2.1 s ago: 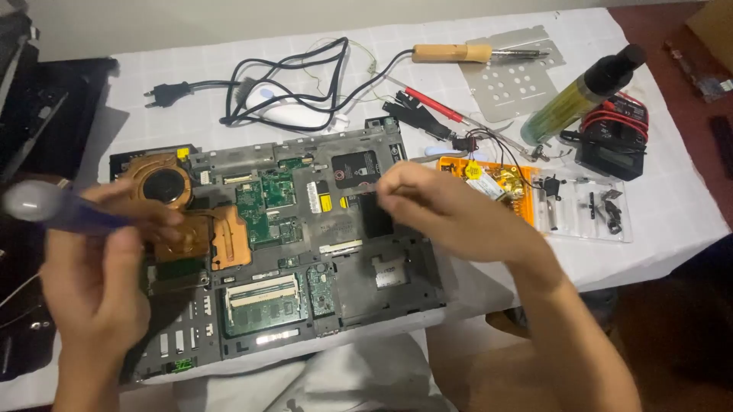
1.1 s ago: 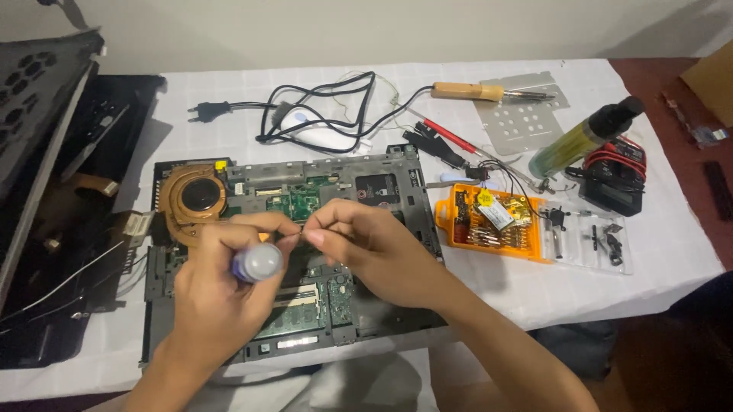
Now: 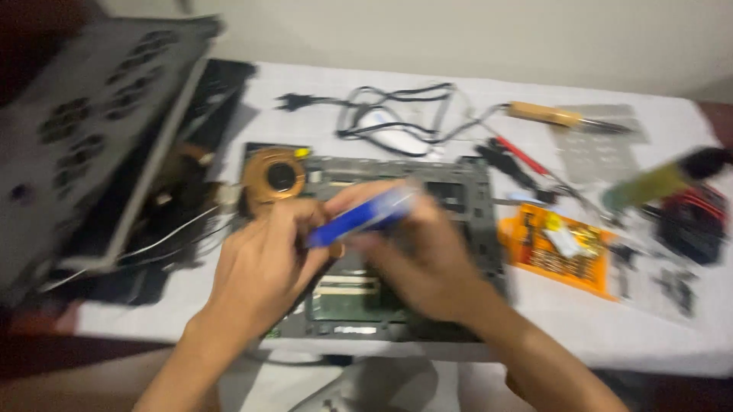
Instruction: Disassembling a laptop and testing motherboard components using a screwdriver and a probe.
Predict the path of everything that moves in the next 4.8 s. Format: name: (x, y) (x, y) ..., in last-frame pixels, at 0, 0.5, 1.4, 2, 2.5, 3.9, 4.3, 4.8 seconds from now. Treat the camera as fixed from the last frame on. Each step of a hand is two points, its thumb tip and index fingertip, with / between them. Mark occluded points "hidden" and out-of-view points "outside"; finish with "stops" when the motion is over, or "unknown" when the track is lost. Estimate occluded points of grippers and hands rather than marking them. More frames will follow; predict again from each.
blue-handled screwdriver: (349, 221) (381, 165) (382, 174) (246, 155) (228, 166) (188, 202) (200, 201) (228, 180)
left hand: (333, 247)/(313, 219) (241, 238)/(233, 231) (235, 235)/(252, 248) (258, 231)/(262, 198) (249, 224)/(250, 209) (258, 231)/(265, 233) (262, 230)/(263, 238) (262, 229)/(273, 220)
right hand: (354, 235)/(337, 210) (383, 165)/(384, 159) (384, 172)/(385, 169) (246, 169)/(245, 153) (227, 192)/(235, 166) (178, 211)/(115, 147) (187, 213)/(140, 161) (207, 188)/(181, 173)

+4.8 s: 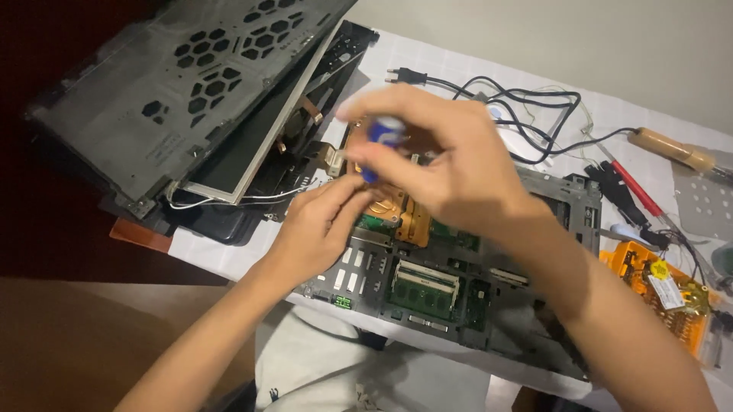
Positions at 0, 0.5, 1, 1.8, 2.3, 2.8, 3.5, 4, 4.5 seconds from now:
blue-handled screwdriver: (380, 142) (385, 144) (383, 150) (371, 149) (369, 160) (366, 169) (371, 172) (375, 178) hidden
left hand: (367, 198)/(377, 192) (366, 200)/(378, 187) (365, 201)/(376, 194) (365, 197)/(364, 188) (349, 199)/(345, 208) (369, 193)/(371, 190) (352, 200)/(387, 196) (351, 178)/(366, 169) (334, 181)/(330, 195)
right hand: (356, 146)/(341, 124) (351, 138)/(356, 121) (330, 155)/(340, 114) (355, 145)/(336, 124) (306, 150)/(366, 192) (337, 62)/(376, 153) (321, 131)/(310, 187) (337, 71)/(384, 160) (245, 65)/(298, 165)

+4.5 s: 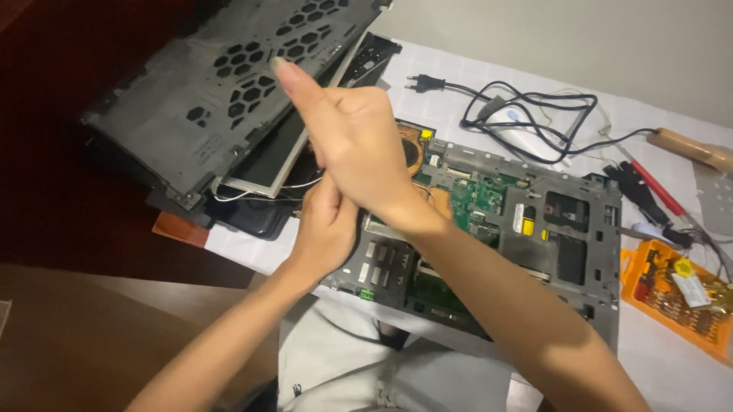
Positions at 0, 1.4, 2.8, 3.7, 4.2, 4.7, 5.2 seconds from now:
blue-handled screwdriver: hidden (404, 136) (597, 189) (599, 191) (596, 189) (599, 189) (575, 180)
left hand: (354, 182)/(350, 197) (387, 190)/(389, 189) (403, 224)/(415, 188) (397, 220)/(429, 180) (422, 230)/(429, 220) (428, 239)/(434, 231) (398, 212)/(399, 193)
right hand: (283, 75)/(326, 164) (397, 46)/(390, 145) (714, 148)/(575, 161) (716, 149)/(578, 161) (708, 146)/(576, 160) (715, 145)/(581, 158) (667, 118)/(576, 158)

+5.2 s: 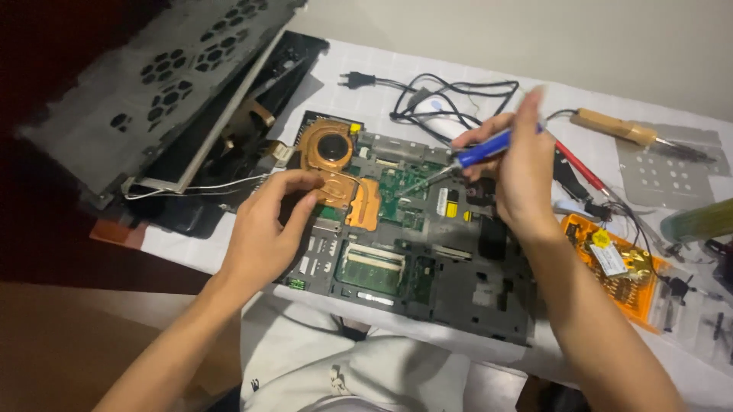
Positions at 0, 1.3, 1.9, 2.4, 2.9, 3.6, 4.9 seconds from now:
blue-handled screwdriver: (475, 154) (383, 122) (374, 121) (369, 94) (363, 120) (339, 151) (341, 164)
left hand: (316, 196)/(316, 179) (314, 196)/(319, 188) (315, 199)/(318, 191) (377, 89)/(350, 46) (355, 84)/(363, 87) (340, 126)/(350, 104) (344, 131)/(359, 121)
right hand: (541, 89)/(477, 135) (372, 61)/(376, 116) (359, 64)/(371, 114) (355, 94)/(367, 119) (355, 153)/(364, 117) (336, 169)/(345, 140) (331, 167)/(351, 122)

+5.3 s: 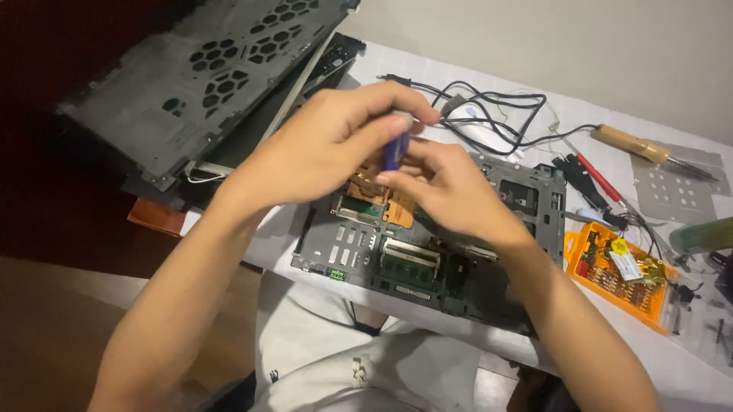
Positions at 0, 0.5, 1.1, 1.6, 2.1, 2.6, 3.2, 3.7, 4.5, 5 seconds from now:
blue-handled screwdriver: (394, 151) (360, 119) (359, 112) (356, 120) (365, 128) (350, 143) (351, 146) (348, 144) (352, 152) (346, 145)
left hand: (402, 120)/(434, 124) (359, 79)/(387, 59) (356, 77)/(385, 66) (360, 77)/(378, 71) (376, 88)/(408, 84) (353, 106)/(377, 84) (355, 109)/(382, 86) (358, 98)/(378, 85) (359, 124)/(396, 122) (346, 114)/(387, 117)
right hand: (377, 180)/(371, 167) (359, 139)/(349, 138) (359, 139)/(351, 138) (360, 139)/(357, 142) (339, 145)/(373, 146) (344, 167)/(350, 163) (344, 164)/(349, 154) (334, 161)/(349, 152) (342, 173)/(354, 160) (335, 165)/(352, 162)

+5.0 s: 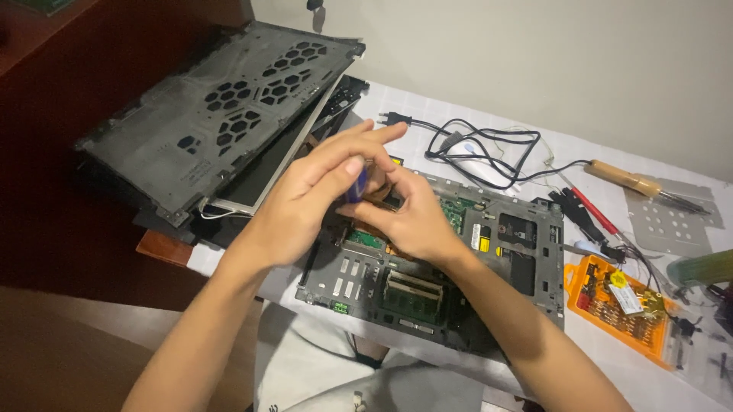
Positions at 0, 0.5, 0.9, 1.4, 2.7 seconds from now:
blue-handled screwdriver: (355, 188) (443, 235) (671, 204) (675, 180) (658, 211)
left hand: (358, 163)/(395, 165) (455, 256)/(490, 192) (409, 222)/(399, 202) (408, 215)/(403, 205) (411, 220)/(410, 218)
right hand: (343, 204)/(360, 201) (420, 242)/(420, 213) (627, 194)/(641, 176) (652, 181)/(647, 175) (607, 225)/(620, 221)

